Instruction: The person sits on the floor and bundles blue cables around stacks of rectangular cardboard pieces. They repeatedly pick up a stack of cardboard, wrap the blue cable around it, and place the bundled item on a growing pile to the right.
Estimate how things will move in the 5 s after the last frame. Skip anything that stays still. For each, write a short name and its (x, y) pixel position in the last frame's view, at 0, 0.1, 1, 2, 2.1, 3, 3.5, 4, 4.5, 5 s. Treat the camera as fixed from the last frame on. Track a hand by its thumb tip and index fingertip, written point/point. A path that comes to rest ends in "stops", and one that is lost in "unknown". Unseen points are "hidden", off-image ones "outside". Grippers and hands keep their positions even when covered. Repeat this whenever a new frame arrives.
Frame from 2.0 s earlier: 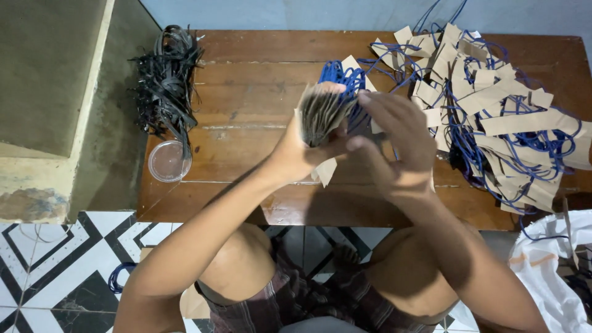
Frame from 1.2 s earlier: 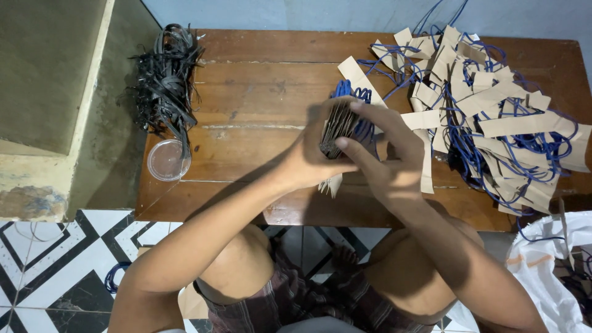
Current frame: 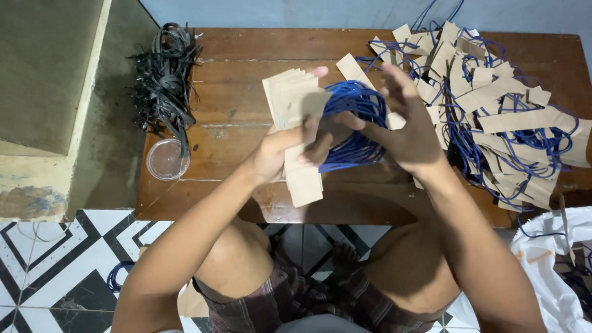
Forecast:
stack of cardboard strips with blue cord loops: (310, 131) (313, 137) (306, 134) (288, 106) (286, 106) (309, 134) (294, 107) (304, 109) (307, 120) (318, 137)
cardboard strip with blue cord loop: (418, 176) (418, 176) (418, 176) (387, 115) (387, 108) (329, 139) (321, 98) (335, 103) (352, 137) (306, 140)
left hand: (312, 129)/(315, 126) (313, 128)/(319, 125) (309, 121)/(313, 127) (283, 79)/(283, 110) (283, 78)/(282, 106) (324, 133)/(337, 114) (331, 108)/(311, 80) (346, 112)/(327, 93) (310, 93)/(328, 100) (334, 114)/(341, 117)
right hand: (357, 123)/(383, 67) (356, 118)/(363, 86) (375, 127)/(375, 95) (425, 88)/(418, 78) (447, 67)/(442, 69) (386, 126)/(403, 124) (335, 123)/(353, 103) (346, 129)/(352, 123) (375, 115)/(378, 121) (336, 130)/(333, 140)

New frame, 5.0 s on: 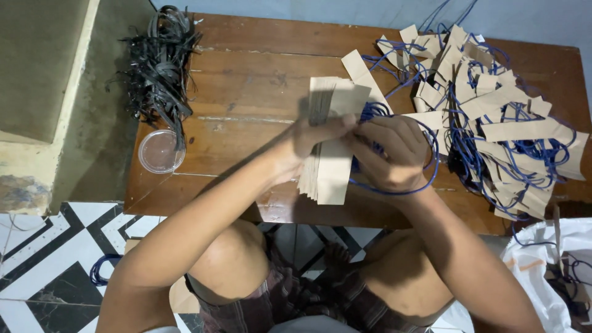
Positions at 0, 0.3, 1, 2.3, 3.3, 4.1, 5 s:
stack of cardboard strips with blue cord loops: (328, 137) (315, 113) (318, 119) (334, 147) (349, 146) (351, 129) (289, 103)
cardboard strip with blue cord loop: (339, 146) (322, 125) hidden hidden hidden hidden hidden
left hand: (350, 115)/(352, 117) (321, 89)/(329, 92) (320, 98)/(332, 121) (342, 143)/(331, 156) (370, 158)/(350, 164) (367, 139)/(368, 99) (284, 59)/(289, 72)
right hand: (352, 133)/(347, 142) (336, 138)/(323, 116) (374, 108)/(400, 79) (359, 139)/(361, 137) (370, 140)/(374, 111) (344, 140)/(360, 98) (302, 175)/(306, 147)

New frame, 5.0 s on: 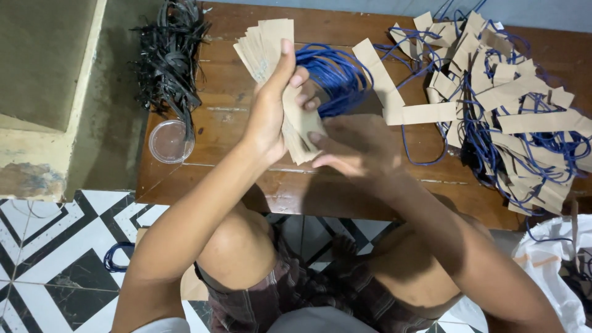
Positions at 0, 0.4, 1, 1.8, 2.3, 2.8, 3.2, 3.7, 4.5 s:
stack of cardboard strips with blue cord loops: (296, 91) (301, 89) (358, 112) (366, 116) stops
left hand: (290, 45)/(296, 59) (322, 66)/(312, 68) (365, 138)/(359, 85) (385, 140)/(356, 93) (383, 153)/(351, 96) (387, 155)/(357, 88) (379, 152)/(357, 92) (377, 136)/(353, 90) (392, 147)/(357, 94)
right hand: (309, 164)/(313, 136) (312, 161)/(315, 142) (363, 117)/(391, 43) (355, 124)/(363, 87) (363, 123)/(370, 89) (353, 127)/(360, 90) (352, 127)/(362, 81) (354, 130)/(375, 69) (369, 120)/(377, 80)

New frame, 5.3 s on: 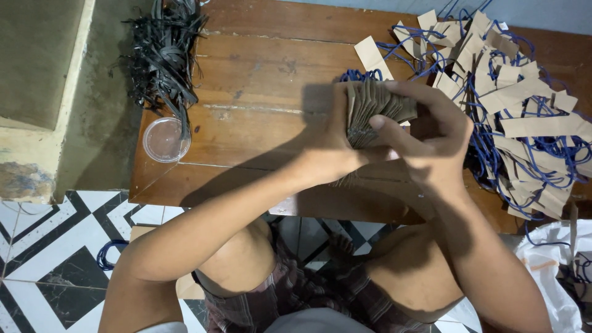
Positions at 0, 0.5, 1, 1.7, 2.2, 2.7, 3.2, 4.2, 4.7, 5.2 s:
stack of cardboard strips with blue cord loops: (374, 117) (374, 120) (369, 121) (369, 121) (368, 120) (369, 120) (370, 124) (373, 127) (321, 95) (307, 93)
left hand: (394, 151)/(361, 96) (398, 158)/(363, 102) (387, 142)/(372, 93) (383, 133)/(374, 93) (380, 121)/(378, 94) (377, 124)/(372, 91) (380, 126)/(371, 93) (368, 159)/(379, 90) (333, 79)/(325, 76) (294, 59)/(303, 57)
right hand: (376, 119)/(389, 89) (379, 121)/(388, 101) (388, 114)/(394, 92) (391, 113)/(394, 93) (389, 113)/(394, 95) (386, 116)/(388, 92) (391, 122)/(377, 76) (358, 142)/(363, 110) (334, 171)/(341, 132) (334, 166)/(322, 145)

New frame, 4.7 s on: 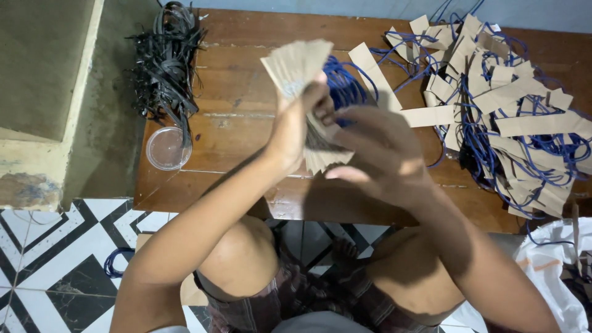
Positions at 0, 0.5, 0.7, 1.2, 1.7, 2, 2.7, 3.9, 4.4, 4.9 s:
stack of cardboard strips with blue cord loops: (314, 100) (299, 98) (309, 106) (295, 123) (282, 105) (293, 112) (318, 128) (314, 135) (275, 115) (307, 127)
cardboard strip with blue cord loop: (376, 79) (376, 79) (376, 79) (379, 76) (375, 59) (330, 95) (323, 140) (333, 137) (349, 27) (331, 30)
left hand: (325, 84)/(318, 82) (286, 67)/(295, 65) (283, 65)/(309, 77) (293, 89)/(305, 97) (267, 69)/(300, 82) (287, 78)/(314, 79) (334, 136)/(330, 109) (345, 130)/(330, 116) (287, 87)/(277, 100) (316, 97)/(315, 109)
right hand: (328, 173)/(333, 135) (327, 168)/(315, 148) (325, 175)/(308, 158) (387, 116)/(391, 102) (390, 109)/(393, 96) (350, 154)/(355, 125) (363, 159)/(355, 139) (361, 116)/(361, 95) (402, 38)/(425, 13) (417, 130)/(414, 108)

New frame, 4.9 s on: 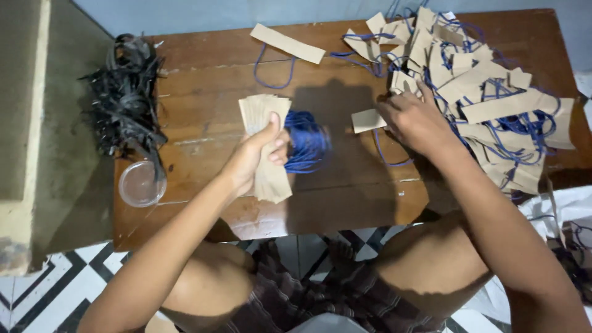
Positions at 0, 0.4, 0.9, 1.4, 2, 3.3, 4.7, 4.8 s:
stack of cardboard strips with blue cord loops: (276, 146) (289, 146) (290, 150) (301, 135) (309, 147) (262, 118) (322, 143) (324, 144)
cardboard strip with blue cord loop: (379, 118) (308, 172) (271, 182) hidden hidden hidden hidden hidden
left hand: (279, 116)/(281, 126) (295, 116)/(309, 120) (298, 128)/(308, 124) (329, 161)/(307, 122) (338, 168)/(315, 120) (283, 102)/(270, 100) (331, 160)/(319, 117) (341, 161)/(321, 174)
right hand: (389, 128)/(383, 107) (314, 191)/(298, 192) (304, 174)/(284, 172) (309, 165)/(322, 109) (310, 156)/(322, 113) (297, 173)/(311, 130) (322, 165)/(326, 114) (322, 164)/(326, 117)

